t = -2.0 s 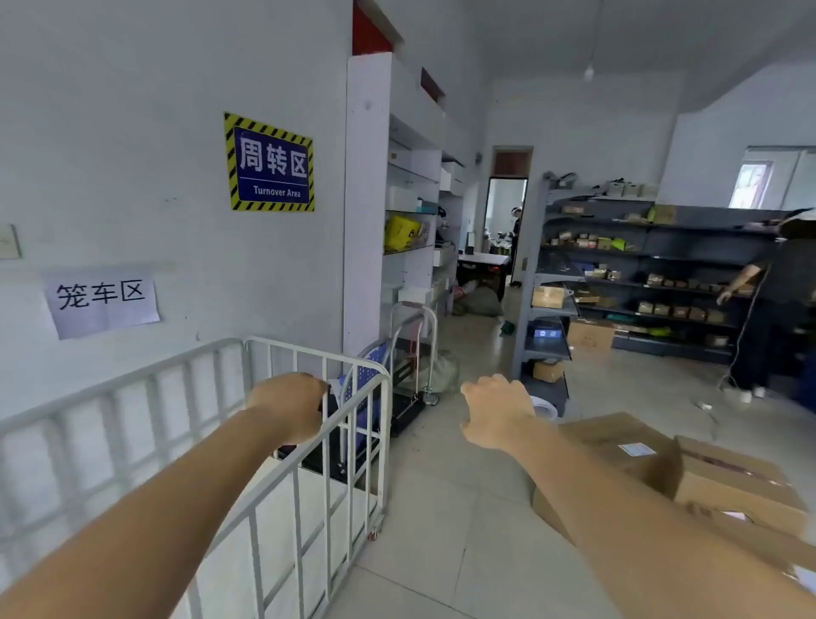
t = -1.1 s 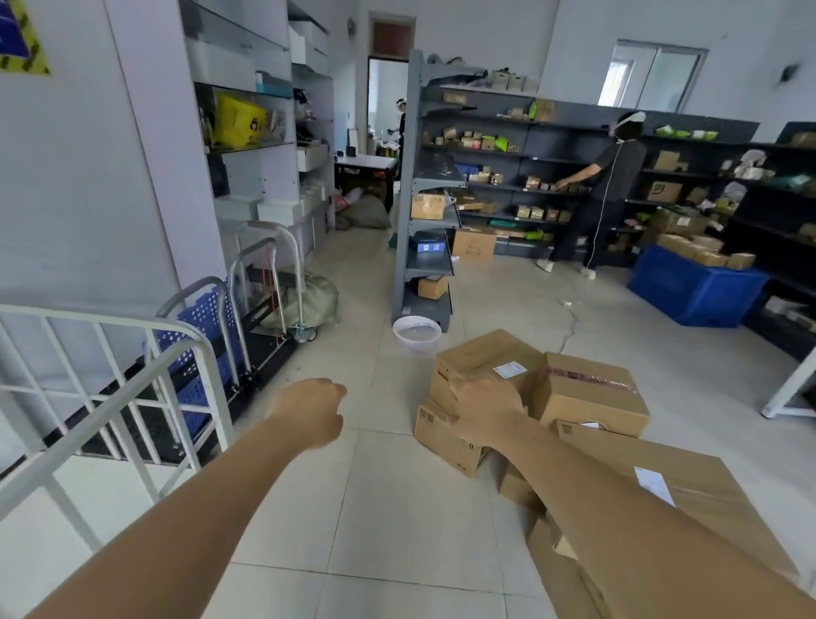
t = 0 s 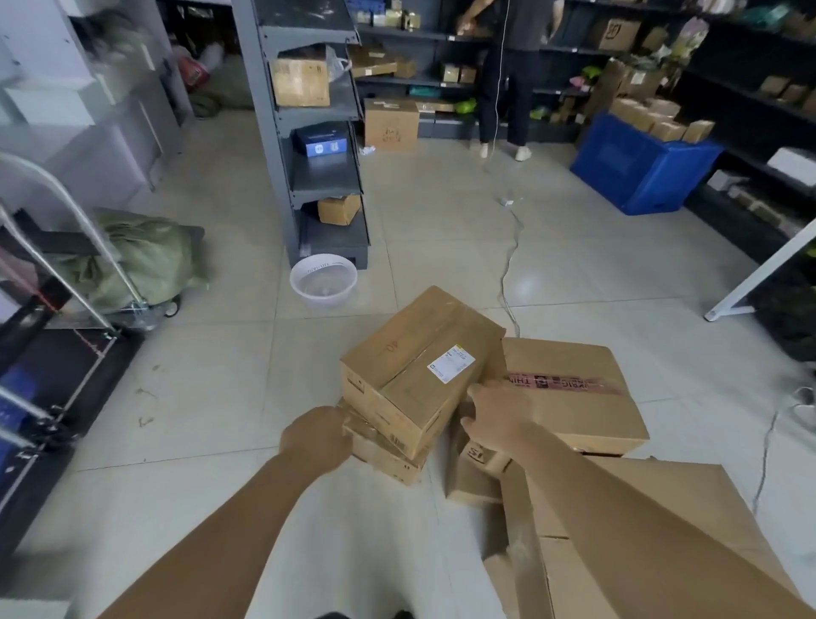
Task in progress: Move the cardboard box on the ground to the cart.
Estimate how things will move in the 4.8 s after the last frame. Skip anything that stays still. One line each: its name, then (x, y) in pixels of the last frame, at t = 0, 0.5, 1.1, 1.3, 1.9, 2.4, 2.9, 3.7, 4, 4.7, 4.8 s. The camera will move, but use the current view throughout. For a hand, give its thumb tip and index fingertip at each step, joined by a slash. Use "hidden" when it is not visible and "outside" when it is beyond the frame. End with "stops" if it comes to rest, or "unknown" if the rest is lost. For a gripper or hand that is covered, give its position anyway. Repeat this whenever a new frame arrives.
cardboard box with red 40 print: (423, 366) (423, 366) (419, 358) (418, 368) (401, 357) (349, 336) (197, 402) outside hidden hidden hidden
left hand: (346, 429)/(348, 415) (379, 360)/(379, 360) (397, 377)/(383, 387) (394, 390)/(382, 391) (349, 376)/(336, 381) (280, 385)/(266, 394) (47, 563)/outside unknown
right hand: (465, 411)/(470, 395) (472, 332)/(475, 328) (462, 318)/(471, 313) (460, 323)/(477, 310) (454, 305)/(465, 303) (404, 262)/(415, 260) (268, 269)/(285, 266) outside unknown

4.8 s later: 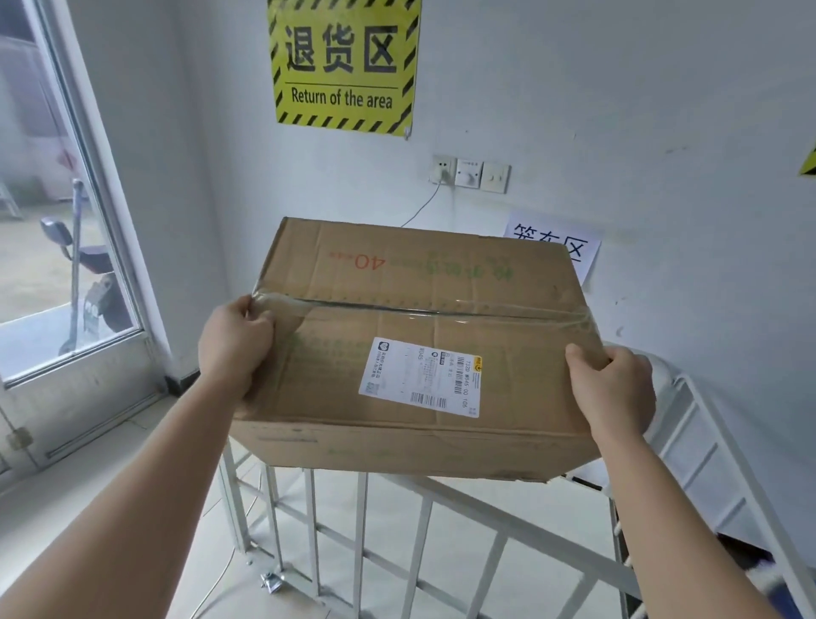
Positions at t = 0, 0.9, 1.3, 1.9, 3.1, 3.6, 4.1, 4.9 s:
cardboard box with red 40 print: (418, 348) (396, 328) (397, 344) (397, 374) (396, 409) stops
left hand: (262, 314)/(264, 301) (319, 290)/(313, 284) (338, 309)/(331, 304) (356, 352)/(346, 342) (357, 396)/(349, 381) (358, 418)/(354, 394) (362, 387)/(364, 384) (436, 325)/(445, 328)
right hand: (577, 342)/(595, 355) (471, 314)/(484, 326) (462, 333)/(473, 342) (446, 379)/(460, 386) (428, 427)/(443, 426) (406, 435)/(433, 420) (413, 413)/(427, 411) (464, 361)/(486, 362)

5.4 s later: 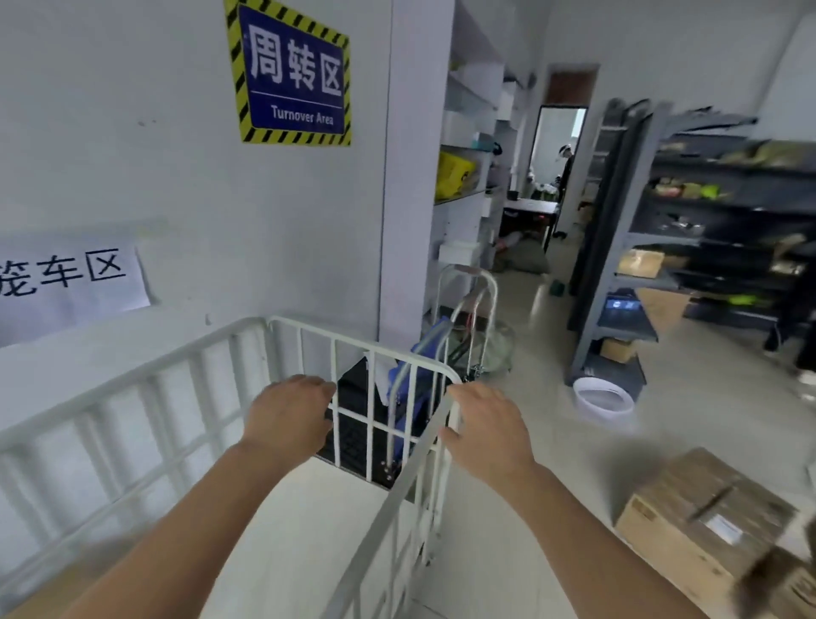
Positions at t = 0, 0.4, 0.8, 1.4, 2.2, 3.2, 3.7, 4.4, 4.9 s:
worn cardboard box with black tape: (708, 521) (708, 521) (708, 521) (708, 521) (708, 521) (705, 507) (676, 481) (670, 488) (670, 478)
left hand: (329, 407)/(332, 384) (526, 399)/(521, 382) (623, 371)/(622, 357) (688, 382)/(685, 375) (707, 416)/(699, 416) (686, 527)/(681, 536) (633, 475)/(621, 474) (637, 487)/(612, 476) (627, 470)/(614, 472)
right hand: (440, 417)/(445, 383) (659, 441)/(667, 407) (764, 417)/(774, 397) (814, 421)/outside (805, 427)/(809, 428) (734, 524)/(734, 522) (708, 492)/(705, 490) (728, 497)/(759, 501) (727, 476)/(755, 483)

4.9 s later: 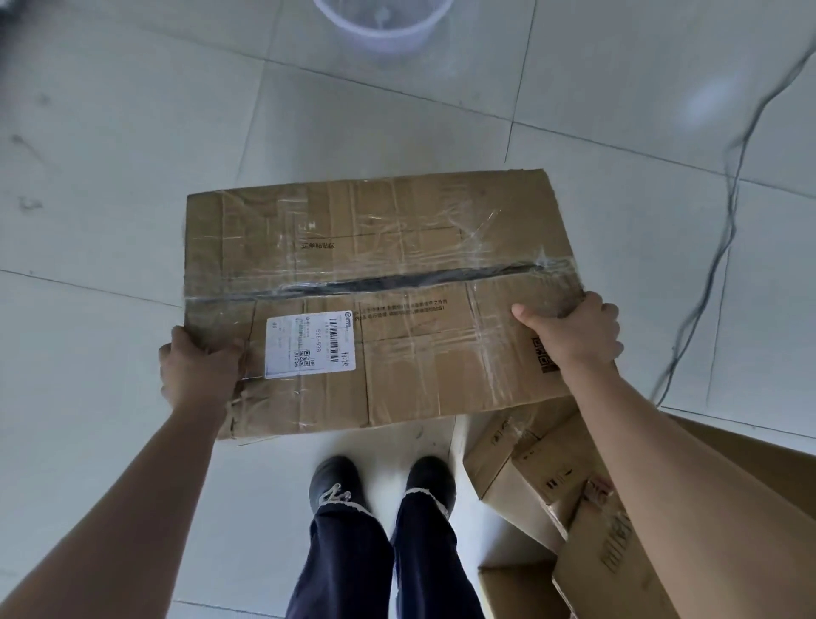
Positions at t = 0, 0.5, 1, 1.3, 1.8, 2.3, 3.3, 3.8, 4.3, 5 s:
worn cardboard box with black tape: (389, 300) (215, 226) hidden hidden hidden hidden hidden hidden hidden hidden
left hand: (236, 345)/(207, 348) outside unknown
right hand: (514, 303)/(583, 298) (473, 154)/(662, 120) unknown

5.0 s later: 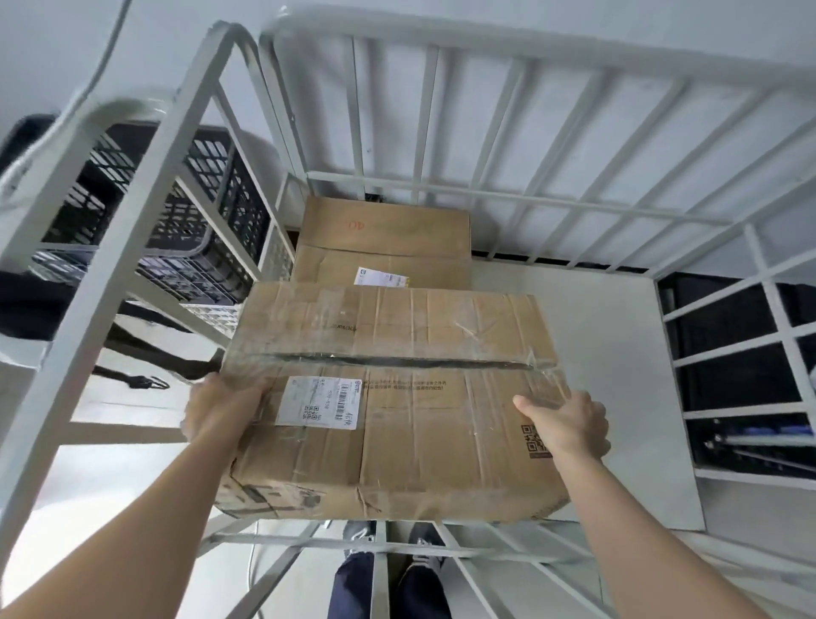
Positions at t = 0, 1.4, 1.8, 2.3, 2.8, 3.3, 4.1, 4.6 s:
worn cardboard box with black tape: (393, 398) (377, 400) (411, 416) (411, 416) (411, 416) hidden hidden hidden
left hand: (270, 376)/(234, 393) (307, 434)/(273, 400) (356, 392)/(347, 354) (538, 343)/(564, 286) outside unknown
right hand: (516, 394)/(567, 403) (459, 445)/(492, 417) (500, 421)/(517, 404) (762, 471)/(809, 445) unknown

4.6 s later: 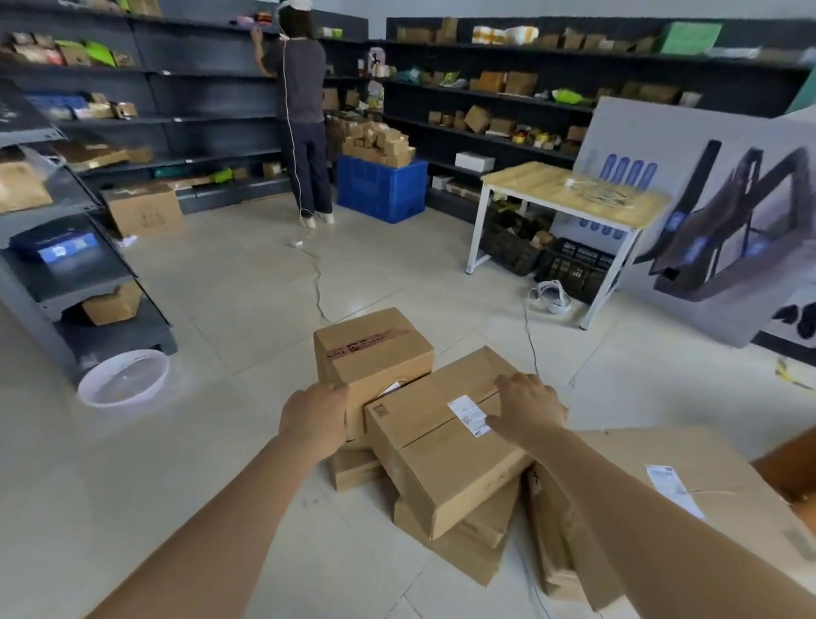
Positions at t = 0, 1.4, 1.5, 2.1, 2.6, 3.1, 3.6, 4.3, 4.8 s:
large cardboard box with handwriting on its side: (459, 434) (467, 421) (465, 424) (469, 427) (459, 442) (439, 473) (374, 541) outside hidden
left hand: (348, 415)/(344, 389) (429, 449)/(399, 456) (429, 449)/(400, 463) (415, 448)/(389, 469) (401, 459)/(371, 498) (370, 525)/(341, 577) outside unknown
right hand: (488, 412)/(496, 384) (525, 394)/(535, 384) (524, 395)/(537, 383) (514, 377)/(531, 370) (499, 373)/(515, 363) (481, 387)/(496, 374) (428, 413)/(444, 389) (228, 505)/(258, 448) outside

